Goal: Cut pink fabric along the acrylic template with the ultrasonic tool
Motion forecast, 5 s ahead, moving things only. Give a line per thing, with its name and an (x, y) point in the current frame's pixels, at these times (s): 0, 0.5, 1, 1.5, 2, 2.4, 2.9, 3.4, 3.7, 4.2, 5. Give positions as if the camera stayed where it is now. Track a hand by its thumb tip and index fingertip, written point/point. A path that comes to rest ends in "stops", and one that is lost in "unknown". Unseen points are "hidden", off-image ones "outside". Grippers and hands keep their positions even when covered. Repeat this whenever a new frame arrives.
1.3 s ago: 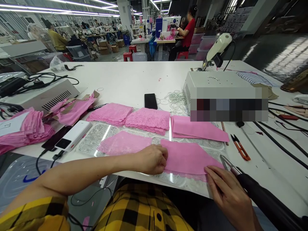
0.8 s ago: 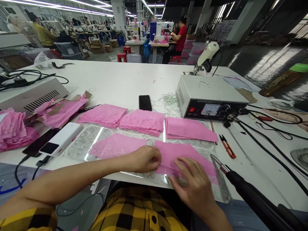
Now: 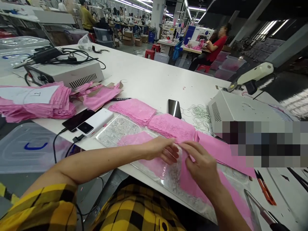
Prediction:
pink fabric panel: (150, 156) (154, 158) (148, 154) (146, 153) (148, 154) (147, 153) (147, 153) (147, 155) (147, 155) (147, 154) (147, 145)
left hand: (179, 139)/(178, 155) (156, 149)/(157, 153) (140, 143)/(146, 144) (137, 141)/(143, 142) (136, 140)/(145, 138) (137, 138)/(145, 137) (137, 137)/(145, 136) (137, 136)/(145, 136) (137, 137)/(145, 135) (133, 136)/(143, 132) (157, 165)/(170, 166)
right hand: (188, 151)/(177, 146) (178, 158)/(179, 156) (169, 154)/(171, 158) (162, 159)/(163, 152) (165, 159)/(169, 162) (163, 158)/(169, 166) (165, 160)/(170, 171) (165, 181)/(166, 189) (165, 174)/(165, 177) (172, 161)/(174, 163) (215, 192)/(211, 182)

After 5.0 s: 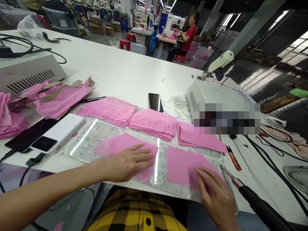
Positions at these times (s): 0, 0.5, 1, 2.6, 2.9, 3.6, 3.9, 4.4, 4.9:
black handheld ultrasonic tool: (264, 209) (264, 209) (264, 209) (264, 209) (264, 209) outside outside outside outside
left hand: (142, 168)/(155, 164) (202, 181)/(210, 173) (204, 186)/(216, 184) (208, 189)/(221, 192) (208, 189)/(222, 192) stops
right hand: (199, 177)/(194, 169) (228, 195)/(226, 185) (230, 196)/(228, 187) (234, 194)/(234, 188) unknown

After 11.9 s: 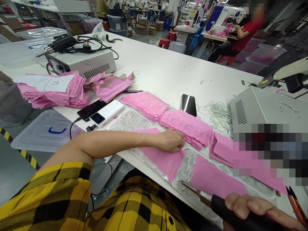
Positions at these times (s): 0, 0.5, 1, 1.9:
black handheld ultrasonic tool: hidden (257, 227) (255, 221) (255, 220)
left hand: (179, 148)/(176, 150) (171, 163)/(180, 172) (166, 165)/(175, 175) (166, 165)/(173, 173)

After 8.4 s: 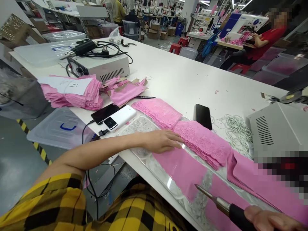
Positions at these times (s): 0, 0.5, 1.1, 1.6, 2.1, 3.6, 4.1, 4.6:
black handheld ultrasonic tool: hidden hidden (218, 183) (220, 183) (208, 177) (178, 149) (176, 148) (175, 147)
left hand: (175, 151)/(183, 150) (143, 138)/(156, 142) (157, 145)/(164, 146) (161, 142)/(167, 142) (154, 139)/(165, 144) (138, 139)/(144, 147) stops

